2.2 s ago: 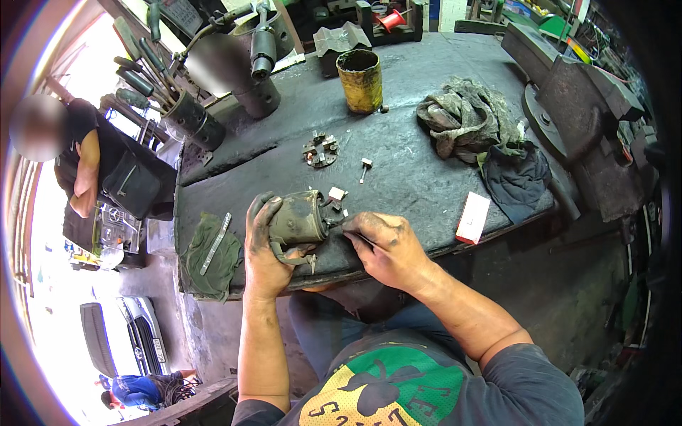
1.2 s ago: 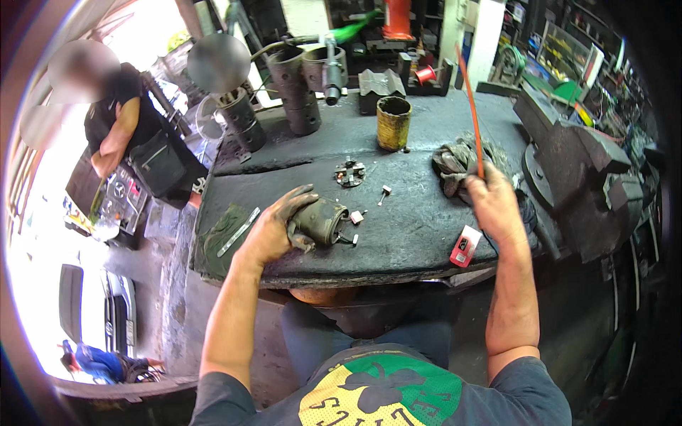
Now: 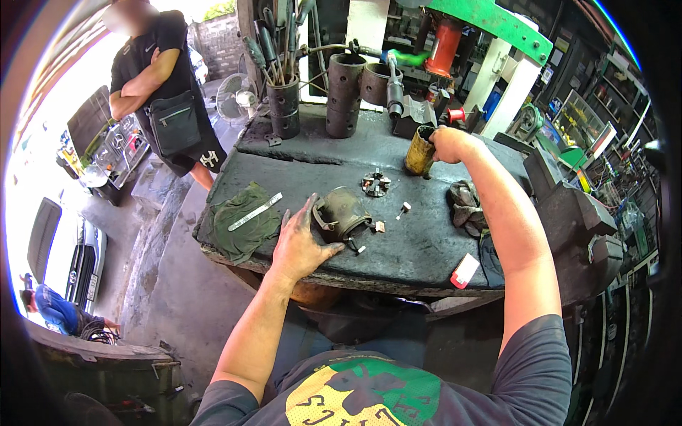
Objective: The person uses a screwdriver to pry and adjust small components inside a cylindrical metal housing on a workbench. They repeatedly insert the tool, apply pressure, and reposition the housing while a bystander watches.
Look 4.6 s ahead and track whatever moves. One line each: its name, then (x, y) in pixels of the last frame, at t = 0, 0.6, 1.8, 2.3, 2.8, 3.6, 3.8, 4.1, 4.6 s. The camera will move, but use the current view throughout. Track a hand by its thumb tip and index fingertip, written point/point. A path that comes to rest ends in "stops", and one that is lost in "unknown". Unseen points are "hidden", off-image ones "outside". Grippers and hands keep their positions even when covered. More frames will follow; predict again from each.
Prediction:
large soldering iron with black handle: (393, 80) (393, 80) (393, 80) (406, 77) (484, 134) (524, 164) (503, 222) (433, 236) (417, 225)
left hand: (341, 247)/(313, 194) (339, 246)/(312, 195) (335, 247)/(309, 195) (326, 242)/(304, 192) (326, 243)/(303, 192) (323, 239)/(305, 193) (323, 240)/(307, 195) (328, 240)/(311, 197) (334, 243)/(314, 196)
right hand: (434, 163)/(434, 148) (392, 281)/(374, 243) (473, 173)/(471, 165) (405, 88)/(403, 103) (509, 150)/(519, 136) (550, 195)/(552, 189) (536, 238)/(537, 227) (478, 246)/(474, 218) (461, 231)/(450, 210)

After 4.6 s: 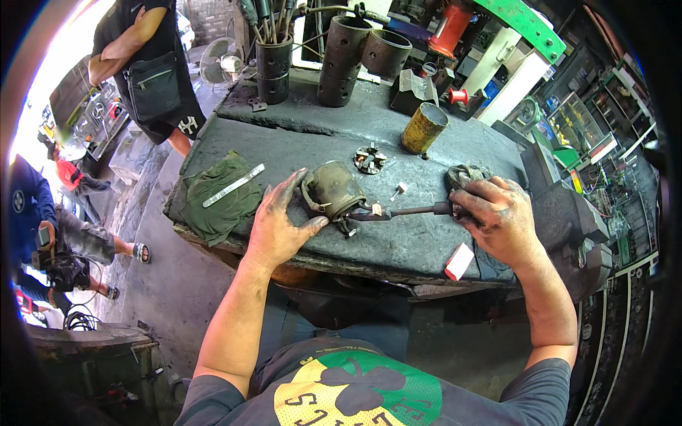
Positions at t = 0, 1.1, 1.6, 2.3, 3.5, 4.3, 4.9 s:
cylindrical metal motor housing: (334, 190) (331, 192) (332, 191) (334, 191) (336, 191) (348, 186) (348, 189)
large soldering iron with black handle: (418, 211) (407, 211) (403, 210) (399, 210) (397, 213) (409, 209) (409, 211)
left hand: (321, 222)/(302, 169) (315, 225)/(296, 167) (313, 225)/(298, 168) (315, 223)/(301, 173) (317, 222)/(301, 175) (333, 217)/(313, 167) (331, 220)/(312, 170)
right hand: (463, 221)/(454, 197) (461, 215)/(444, 198) (453, 209)/(444, 201) (457, 216)/(449, 202) (449, 212)/(436, 200) (461, 220)/(443, 191) (464, 217)/(447, 195)

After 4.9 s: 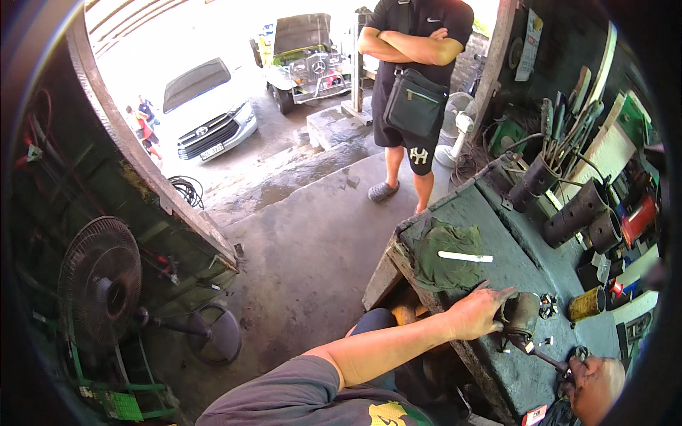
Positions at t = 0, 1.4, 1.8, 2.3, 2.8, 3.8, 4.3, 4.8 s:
large soldering iron with black handle: (549, 360) (552, 358) (551, 359) (552, 361) (555, 359) (552, 361) (552, 375) (568, 382)
small dark carbon brush with wire lead: (504, 348) (504, 348) (504, 348) (504, 348) (500, 347) (499, 346) (525, 339) (525, 339)
left hand: (496, 329)/(512, 285) (490, 323)/(508, 283) (490, 326)/(510, 283) (484, 357)/(487, 345) (494, 353)/(494, 342) (493, 352)/(491, 344) (466, 354)/(467, 347) (464, 276)/(460, 267)
right hand: (573, 384)/(575, 364) (568, 381)/(571, 367) (571, 384)/(570, 368) (564, 387)/(569, 367) (571, 380)/(573, 363) (557, 387)/(568, 369) (551, 408)/(568, 382) (565, 417)/(585, 396)

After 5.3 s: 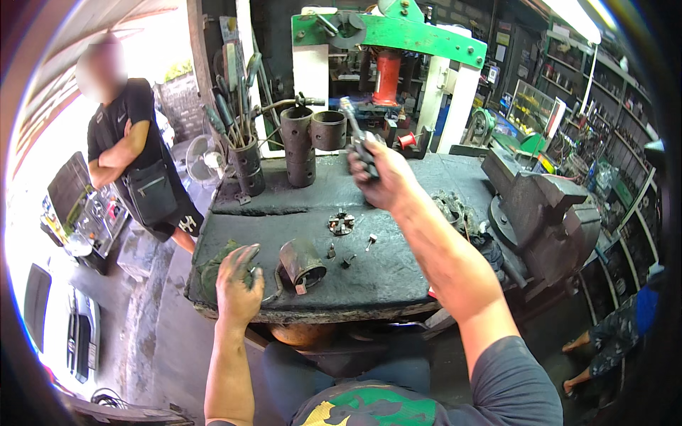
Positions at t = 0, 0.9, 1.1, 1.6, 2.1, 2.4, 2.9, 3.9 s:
cylindrical metal motor housing: (302, 263) (310, 274) stops
orange hacksaw blade: hidden (461, 225) (463, 224) (483, 231) (515, 265) (400, 308) (324, 299) (319, 305)
large soldering iron with black handle: (356, 130) (331, 142) stops
left hand: (258, 274)/(256, 248) (285, 291)/(309, 259) (292, 297)/(311, 259) (295, 296)/(315, 261) (298, 294)/(315, 261) (293, 297)/(313, 263) (300, 295)/(316, 264) (299, 295)/(317, 265)
right hand: (368, 135)/(358, 148) (465, 234)/(478, 221) (467, 248)/(472, 230) (484, 250)/(494, 230) (527, 237)/(525, 214) (406, 322)/(400, 316) (338, 319)/(328, 299) (335, 320)/(324, 303)

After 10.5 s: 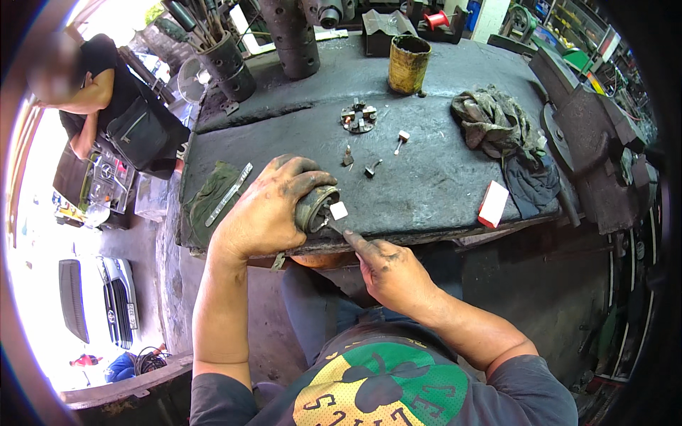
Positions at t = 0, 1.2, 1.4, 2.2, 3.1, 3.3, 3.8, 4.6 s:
orange hacksaw blade: (338, 230) (334, 227) (333, 222) (335, 229) (328, 220) (339, 223) (340, 224) (339, 218)
left hand: (301, 228)/(327, 182) (304, 225)/(327, 180) (303, 224)/(327, 178) (303, 225)/(328, 179) (311, 222)/(328, 173) (311, 218)/(328, 172) (309, 218)/(328, 173) (306, 223)/(328, 178)

